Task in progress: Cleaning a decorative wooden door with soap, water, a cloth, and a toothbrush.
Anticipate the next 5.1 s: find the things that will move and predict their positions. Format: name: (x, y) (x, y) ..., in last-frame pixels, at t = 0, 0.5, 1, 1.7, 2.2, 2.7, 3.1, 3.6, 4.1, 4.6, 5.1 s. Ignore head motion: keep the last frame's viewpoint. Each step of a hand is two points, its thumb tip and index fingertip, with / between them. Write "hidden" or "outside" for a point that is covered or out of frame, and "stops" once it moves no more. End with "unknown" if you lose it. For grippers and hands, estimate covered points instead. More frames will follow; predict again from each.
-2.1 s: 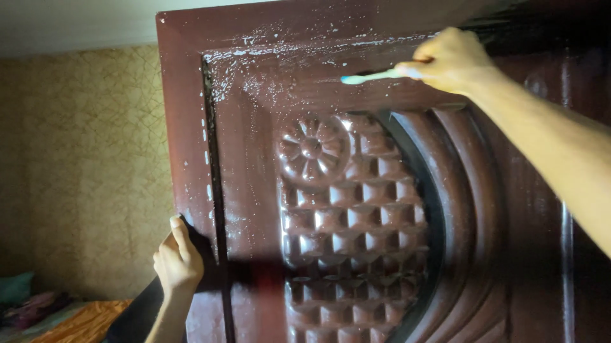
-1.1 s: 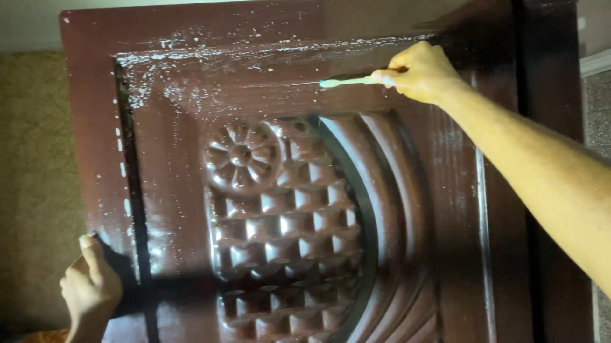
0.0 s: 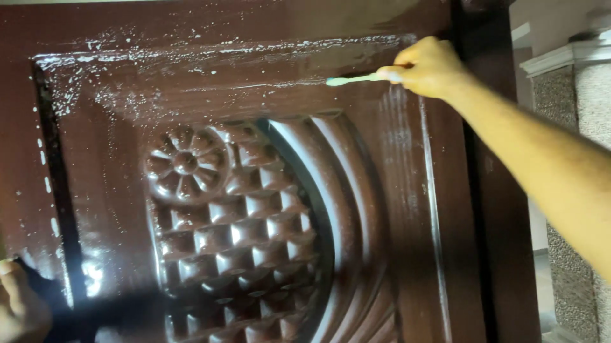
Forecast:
toothbrush with blue bristles: (363, 78) (405, 83) (380, 87) (289, 158) (252, 249) outside outside outside outside outside outside
right hand: (384, 75)/(398, 78) (430, 80)/(440, 84) (404, 88)/(406, 89) (302, 167)/(296, 155) (257, 271)/(257, 255) outside outside outside outside outside outside

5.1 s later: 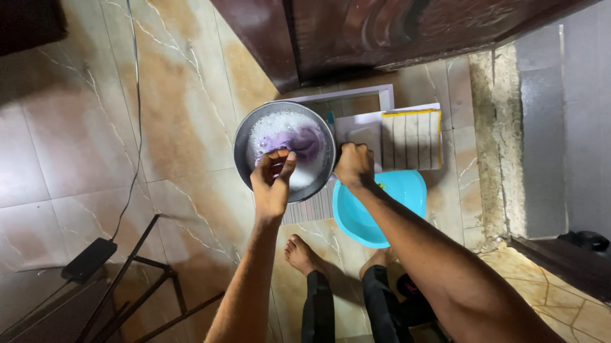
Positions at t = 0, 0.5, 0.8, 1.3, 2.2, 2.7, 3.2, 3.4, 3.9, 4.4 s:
toothbrush with blue bristles: (333, 129) (328, 113) stops
purple cloth: (294, 143) (294, 143) (277, 151) (275, 153) (272, 148) (286, 156) (288, 166) (296, 140) (278, 148) (279, 139)
left hand: (292, 157)/(289, 155) (273, 153)/(266, 146) (265, 156)/(269, 149) (273, 150)/(279, 144) (267, 148)/(289, 146) (277, 144)/(283, 145) (271, 144)/(293, 139) (276, 140)/(291, 135) (284, 144)/(286, 143) (276, 141)/(285, 136)
right hand: (334, 160)/(340, 158) (342, 156)/(341, 146) (292, 166)/(293, 129) (279, 151)/(284, 137) (287, 150)/(292, 138) (282, 143)/(285, 121) (281, 153)/(291, 143) (289, 137)/(291, 135) (293, 130)/(305, 124) (290, 131)/(302, 133)

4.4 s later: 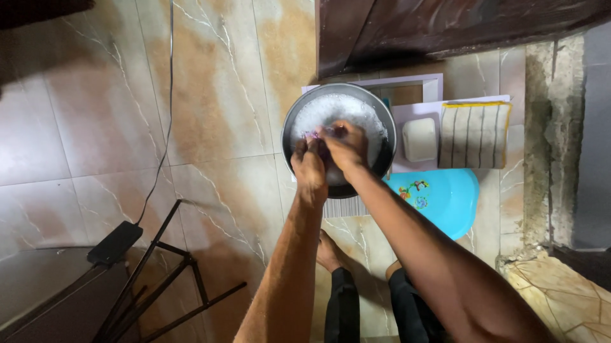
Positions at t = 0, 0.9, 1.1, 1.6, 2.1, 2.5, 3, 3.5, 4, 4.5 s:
purple cloth: (320, 135) (331, 127) (329, 126) (327, 132) (332, 129) outside hidden hidden hidden hidden
left hand: (309, 136)/(317, 131) (308, 128)/(308, 129) (307, 132)/(318, 136) (300, 133)/(315, 131) (312, 119)/(327, 121) unknown
right hand: (323, 127)/(334, 129) (324, 122)/(324, 121) (320, 122)/(325, 130) (322, 122)/(318, 136) (351, 140)/(337, 97) outside unknown

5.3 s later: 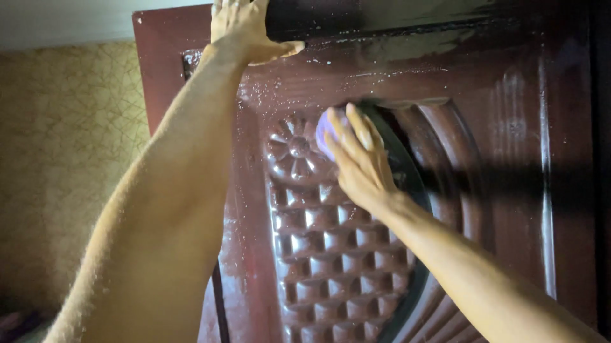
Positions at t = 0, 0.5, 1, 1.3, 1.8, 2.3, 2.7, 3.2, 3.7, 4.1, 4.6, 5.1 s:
purple cloth: (329, 131) (335, 139) (322, 126) (282, 161) (305, 149) (368, 113) (403, 161) (400, 161) (411, 118) (401, 110) (435, 94) (420, 97)
left hand: (297, 54)/outside (306, 117)/(273, 53) (290, 204)/(267, 166) (302, 218)/(276, 179) (303, 225)/(276, 184) (320, 227)/(294, 186) (327, 228)/(303, 189) (336, 236)/(312, 196) (379, 222)/(355, 182) (383, 220)/(359, 180) (375, 215)/(348, 174) (362, 216)/(333, 173)
right hand: (337, 155)/(318, 137) (348, 162)/(327, 135) (329, 151)/(309, 128) (293, 174)/(285, 150) (316, 167)/(302, 151) (375, 138)/(358, 118) (418, 181)/(392, 158) (407, 175)/(389, 161) (437, 140)/(406, 127) (418, 128)/(396, 112) (439, 113)/(424, 98) (433, 119)/(425, 97)

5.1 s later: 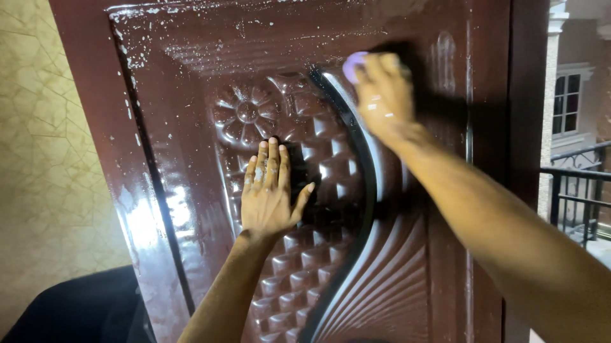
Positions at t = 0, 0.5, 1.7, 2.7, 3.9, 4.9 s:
purple cloth: (356, 68) (354, 57) (229, 63) (245, 110) (282, 136) (290, 123)
left hand: (311, 184)/(279, 145) (309, 181)/(276, 144) (254, 186)/(222, 145) (252, 192)/(219, 159) (276, 174)/(242, 142) (278, 171)/(247, 141)
right hand: (367, 89)/(360, 68) (352, 72)/(352, 61) (229, 86)/(225, 62) (264, 131)/(239, 119) (297, 157)/(278, 143) (308, 142)/(286, 127)

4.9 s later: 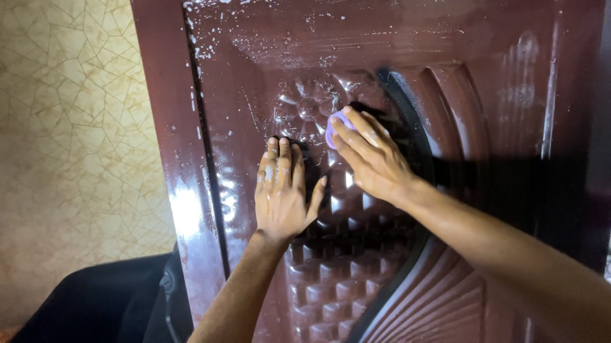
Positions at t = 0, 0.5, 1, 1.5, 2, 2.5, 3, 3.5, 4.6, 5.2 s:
purple cloth: (339, 129) (327, 111) (388, 112) (407, 113) (443, 157) (424, 65) (484, 127) (489, 59) (519, 6) (516, 9)
left hand: (324, 178)/(293, 145) (326, 180)/(292, 147) (347, 201)/(317, 156) (371, 192)/(340, 145) (365, 182)/(335, 135) (367, 174)/(335, 129) (459, 177)/(442, 130) (477, 161)/(456, 110) (485, 166)/(457, 112) (482, 166)/(455, 112)
right hand: (355, 150)/(335, 132) (342, 137)/(323, 113) (395, 147)/(384, 111) (418, 134)/(401, 111) (447, 170)/(440, 146) (433, 82)/(433, 51) (491, 154)/(480, 128) (497, 74)/(486, 57) (517, 24)/(511, 12) (520, 21)/(514, 4)

